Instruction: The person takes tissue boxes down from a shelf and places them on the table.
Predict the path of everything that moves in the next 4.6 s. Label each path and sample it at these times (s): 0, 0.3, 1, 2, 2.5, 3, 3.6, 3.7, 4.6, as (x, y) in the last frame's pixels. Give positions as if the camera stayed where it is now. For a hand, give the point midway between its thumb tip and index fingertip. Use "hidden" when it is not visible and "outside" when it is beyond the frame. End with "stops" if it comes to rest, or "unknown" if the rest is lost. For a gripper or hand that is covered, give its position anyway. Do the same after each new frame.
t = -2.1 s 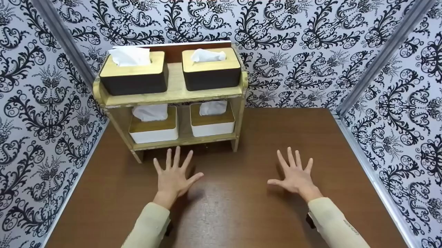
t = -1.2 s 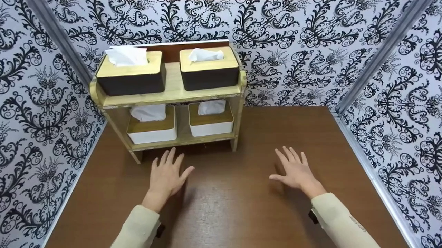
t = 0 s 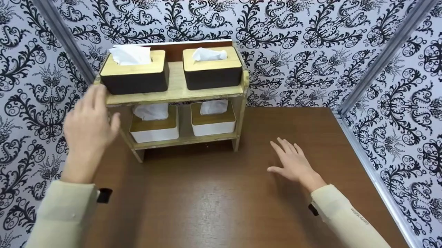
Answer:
wooden two-tier shelf: (176, 98) (176, 98) (176, 98) (177, 97) (183, 95) (198, 91) (213, 90) stops
left hand: (111, 102) (102, 97) (107, 95) (104, 92) (113, 88) (132, 82) (148, 80) (150, 80) (160, 78)

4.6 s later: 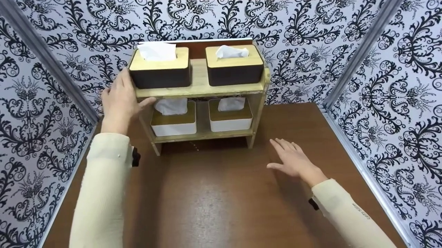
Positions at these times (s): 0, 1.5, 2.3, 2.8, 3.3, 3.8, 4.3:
dark tissue box with wooden lid: (235, 65) (235, 65) (235, 65) (235, 65) (220, 60) stops
right hand: (270, 154) (262, 81) (238, 65) (228, 60) (219, 60) stops

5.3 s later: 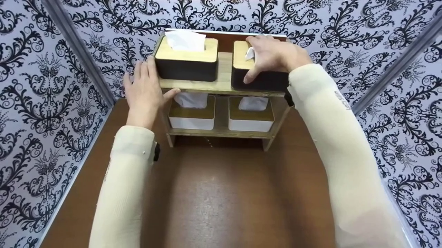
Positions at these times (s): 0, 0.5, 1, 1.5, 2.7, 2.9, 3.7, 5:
dark tissue box with wooden lid: (261, 65) (270, 75) (269, 96) (265, 120) (285, 160) (290, 163) (319, 170) (329, 176)
right hand: (246, 64) (252, 75) (250, 95) (246, 120) (269, 160) (274, 164) (303, 167) (317, 173)

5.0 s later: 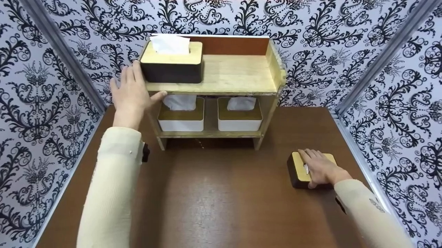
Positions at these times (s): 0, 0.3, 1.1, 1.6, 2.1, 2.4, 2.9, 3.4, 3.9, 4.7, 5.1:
right hand: (306, 169) (308, 169) (307, 171) (296, 163) (282, 156) (270, 153) (251, 144) (232, 125) (221, 101) (203, 71) (197, 65)

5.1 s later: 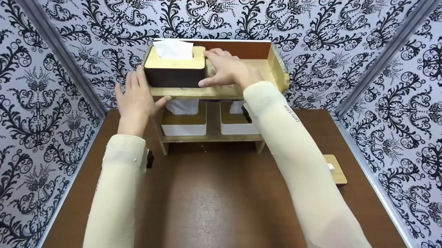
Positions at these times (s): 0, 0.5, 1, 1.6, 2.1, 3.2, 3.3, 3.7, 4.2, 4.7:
dark tissue box with wooden lid: (175, 66) (175, 66) (175, 66) (177, 68) (179, 69) (211, 77) (215, 80) (227, 91) (232, 112) (235, 128)
right hand: (201, 69) (191, 65) (183, 64) (188, 71) (187, 74) (214, 78) (218, 81) (227, 91) (233, 114) (238, 130)

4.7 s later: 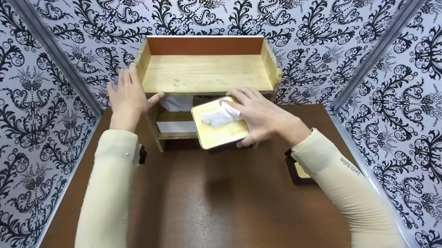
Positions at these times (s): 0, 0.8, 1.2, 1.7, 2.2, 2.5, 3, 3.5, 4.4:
dark tissue box with wooden lid: (228, 123) (237, 152) (243, 163) (255, 170) (262, 170) stops
right hand: (230, 125) (239, 153) (245, 166) (255, 173) (260, 173) (261, 172) (263, 171) stops

